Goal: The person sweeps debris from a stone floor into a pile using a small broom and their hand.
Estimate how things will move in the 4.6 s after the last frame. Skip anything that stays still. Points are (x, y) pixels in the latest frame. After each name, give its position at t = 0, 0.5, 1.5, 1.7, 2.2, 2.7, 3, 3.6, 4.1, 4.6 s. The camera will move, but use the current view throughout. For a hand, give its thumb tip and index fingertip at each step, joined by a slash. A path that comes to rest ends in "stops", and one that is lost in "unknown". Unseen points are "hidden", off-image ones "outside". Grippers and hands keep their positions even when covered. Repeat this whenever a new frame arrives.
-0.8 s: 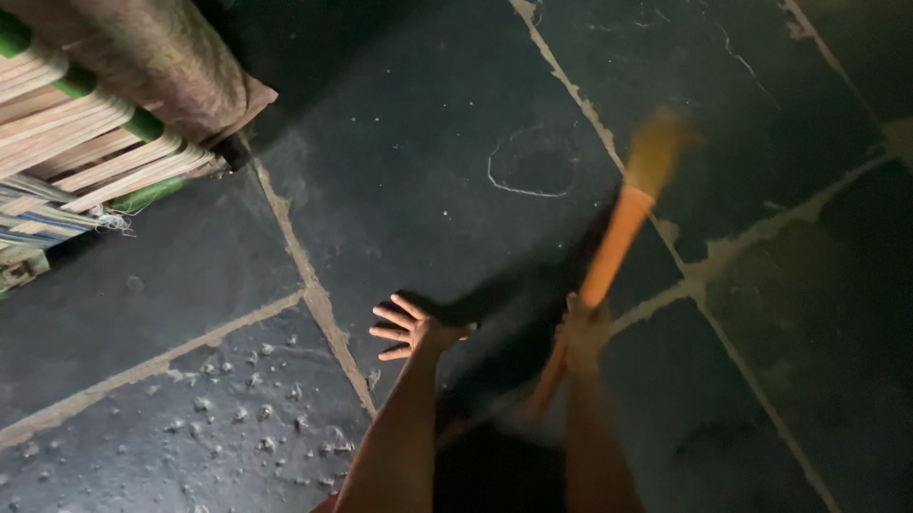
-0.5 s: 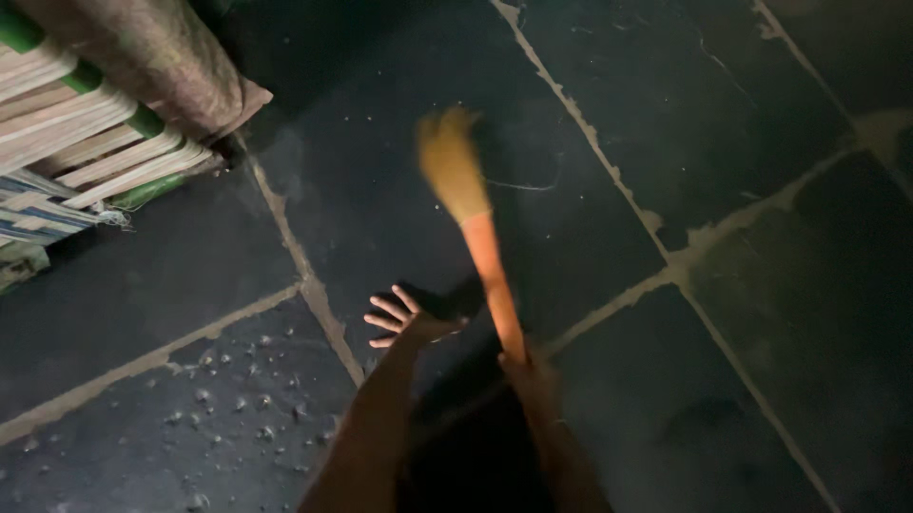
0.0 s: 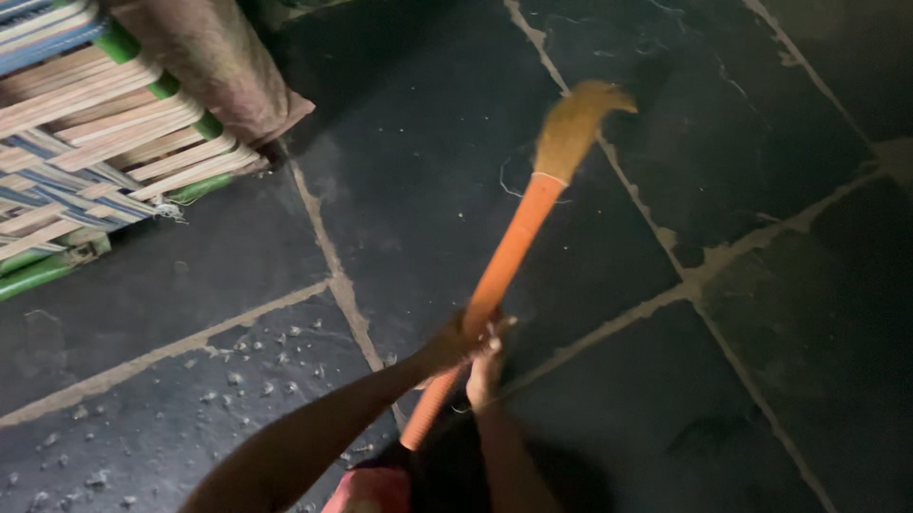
small grass broom with orange handle: (516, 242) (327, 200) (471, 207) (364, 146) (494, 165) (496, 169) (507, 125) (543, 176) (585, 231) (526, 185)
left hand: (494, 347)/(483, 314) (358, 270)/(322, 243) (394, 259)/(396, 228) (365, 230)/(345, 199) (432, 235)/(435, 197) (457, 223)/(461, 195) (478, 196)/(473, 162) (485, 234)/(488, 204) (518, 268)/(523, 243) (506, 255)/(493, 216)
right hand: (504, 332)/(493, 315) (550, 328)/(586, 319) stops

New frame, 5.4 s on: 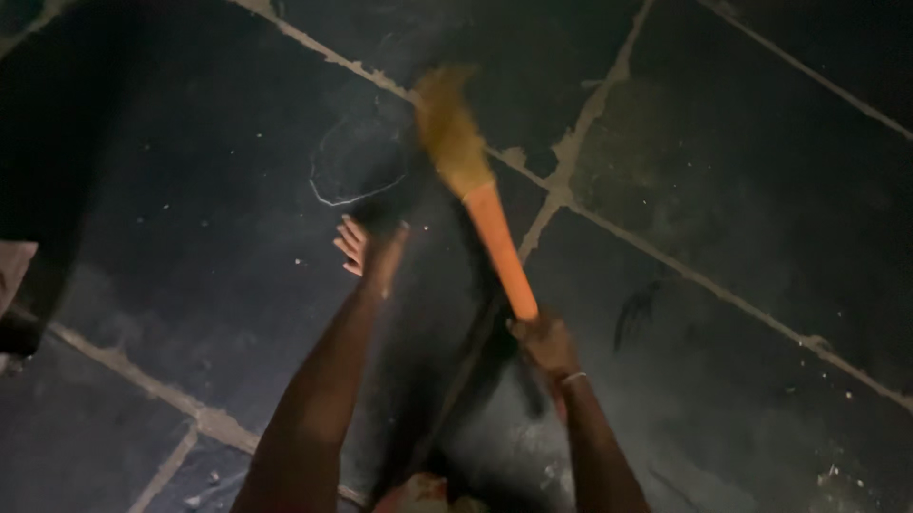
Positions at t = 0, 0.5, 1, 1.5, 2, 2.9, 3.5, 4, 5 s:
small grass broom with orange handle: (496, 239) (643, 241) (447, 193) (528, 141) (485, 109) (468, 62) (493, 84) (557, 234) (579, 135)
left hand: (412, 226)/(349, 215) (422, 207)/(335, 206) (414, 265)/(340, 225) (425, 218)/(337, 217) (428, 202)/(336, 198) (422, 194)/(336, 202) (427, 207)/(336, 198) (422, 215)/(335, 205) (501, 122)/(502, 49)
right hand: (514, 322)/(522, 324) (612, 318)/(609, 314) (493, 251)/(510, 245) (509, 218)/(514, 240) (480, 174)/(490, 185) (472, 140)/(467, 140) (530, 159)/(533, 141) (610, 242)/(610, 234) (604, 199)/(617, 216)

